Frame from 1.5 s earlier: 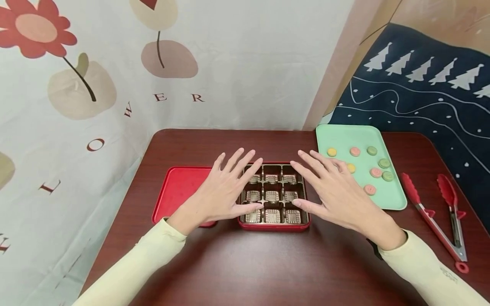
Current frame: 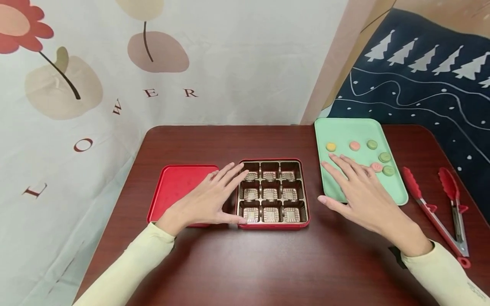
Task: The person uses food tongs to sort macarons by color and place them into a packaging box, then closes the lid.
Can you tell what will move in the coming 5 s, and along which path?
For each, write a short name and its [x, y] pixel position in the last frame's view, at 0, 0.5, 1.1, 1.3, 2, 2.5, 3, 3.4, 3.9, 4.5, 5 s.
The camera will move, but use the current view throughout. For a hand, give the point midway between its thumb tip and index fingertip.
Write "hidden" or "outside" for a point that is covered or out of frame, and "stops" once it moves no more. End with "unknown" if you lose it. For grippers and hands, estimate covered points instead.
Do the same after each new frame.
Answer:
red-tipped food tongs: [445, 211] [445, 211] [445, 211] [445, 211] [445, 211] [445, 211] [445, 211] [444, 210] [453, 206] [441, 199] [429, 202]
left hand: [240, 196] [239, 197] [240, 196] [240, 196] [239, 195] [239, 195] [238, 193] [235, 189] [233, 191] stops
right hand: [315, 181] [333, 182] [367, 187] [381, 191] [416, 197] [434, 200] [437, 208] [440, 213] [446, 216] [437, 204] [428, 211]

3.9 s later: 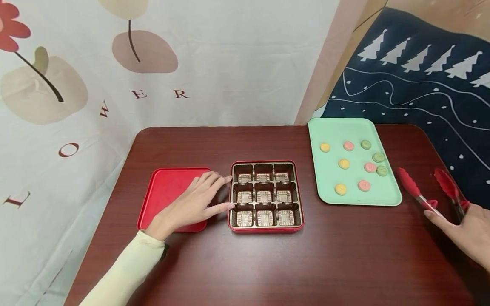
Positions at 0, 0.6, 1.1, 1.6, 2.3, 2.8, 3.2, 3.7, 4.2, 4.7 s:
red-tipped food tongs: [446, 207] [435, 199] [423, 203] [417, 208] [412, 208] [399, 203] [379, 199] [354, 202] [341, 203] [333, 203]
pink macaron: [364, 185] [364, 185] [364, 185] [364, 185] [364, 185] [349, 178] [329, 176] [305, 184] [293, 188] [287, 190]
right hand: [439, 216] [430, 204] [421, 212] [416, 217] [413, 217] [400, 211] [379, 208] [354, 210] [340, 210] [332, 211]

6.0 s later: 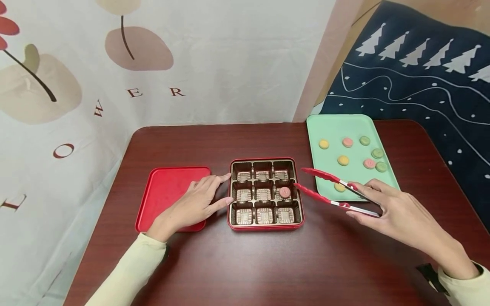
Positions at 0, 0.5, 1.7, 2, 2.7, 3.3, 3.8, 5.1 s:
red-tipped food tongs: [348, 196] [364, 194] [394, 192] [399, 191] [408, 187] [408, 185] [405, 182] [384, 177]
pink macaron: [369, 163] [369, 163] [369, 163] [369, 163] [369, 163] [369, 163] [368, 163] [343, 156]
right hand: [347, 204] [365, 202] [394, 200] [399, 198] [408, 195] [407, 191] [405, 190] [385, 184]

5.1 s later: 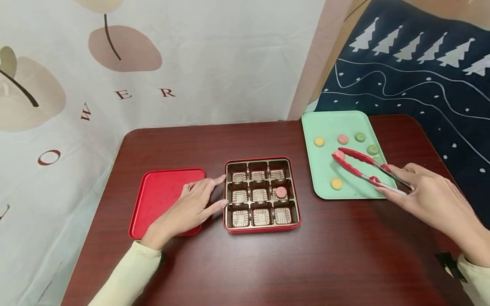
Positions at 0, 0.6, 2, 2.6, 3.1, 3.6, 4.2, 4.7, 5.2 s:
red-tipped food tongs: [381, 174] [361, 170] [322, 185] [312, 194] [307, 200] [306, 199] [319, 191] [341, 178] [350, 173]
pink macaron: [339, 155] [318, 151] [279, 169] [268, 181] [264, 188] [264, 188] [262, 195] stops
right hand: [381, 181] [361, 177] [320, 192] [307, 200] [304, 206] [303, 205] [317, 199] [341, 187] [351, 180]

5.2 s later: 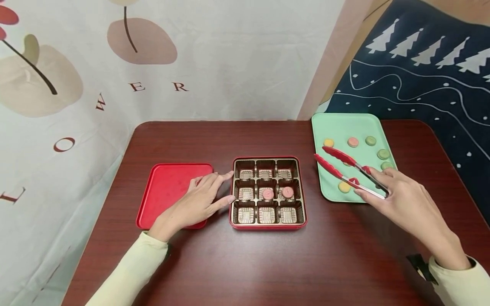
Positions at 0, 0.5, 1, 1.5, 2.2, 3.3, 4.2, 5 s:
red-tipped food tongs: [360, 176] [370, 171] [378, 167] [381, 164] [383, 163] [381, 164] [360, 175] [342, 186]
pink macaron: [353, 142] [353, 142] [353, 142] [353, 142] [352, 142] [347, 141] [317, 150] [297, 161]
right hand: [360, 183] [370, 177] [378, 173] [381, 170] [382, 169] [381, 169] [360, 182] [342, 193]

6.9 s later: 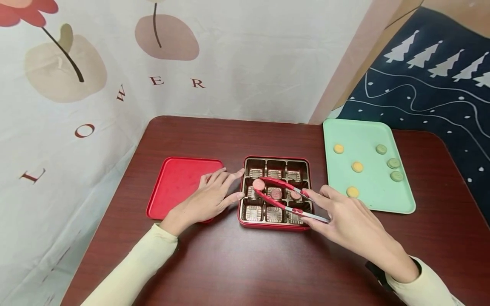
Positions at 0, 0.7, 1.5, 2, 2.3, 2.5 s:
red-tipped food tongs: [302, 203] [320, 201] [347, 194] [360, 199] [369, 201] [372, 204]
pink macaron: [259, 184] [253, 193] stops
right hand: [299, 208] [318, 207] [345, 201] [359, 206] [368, 207] [372, 210]

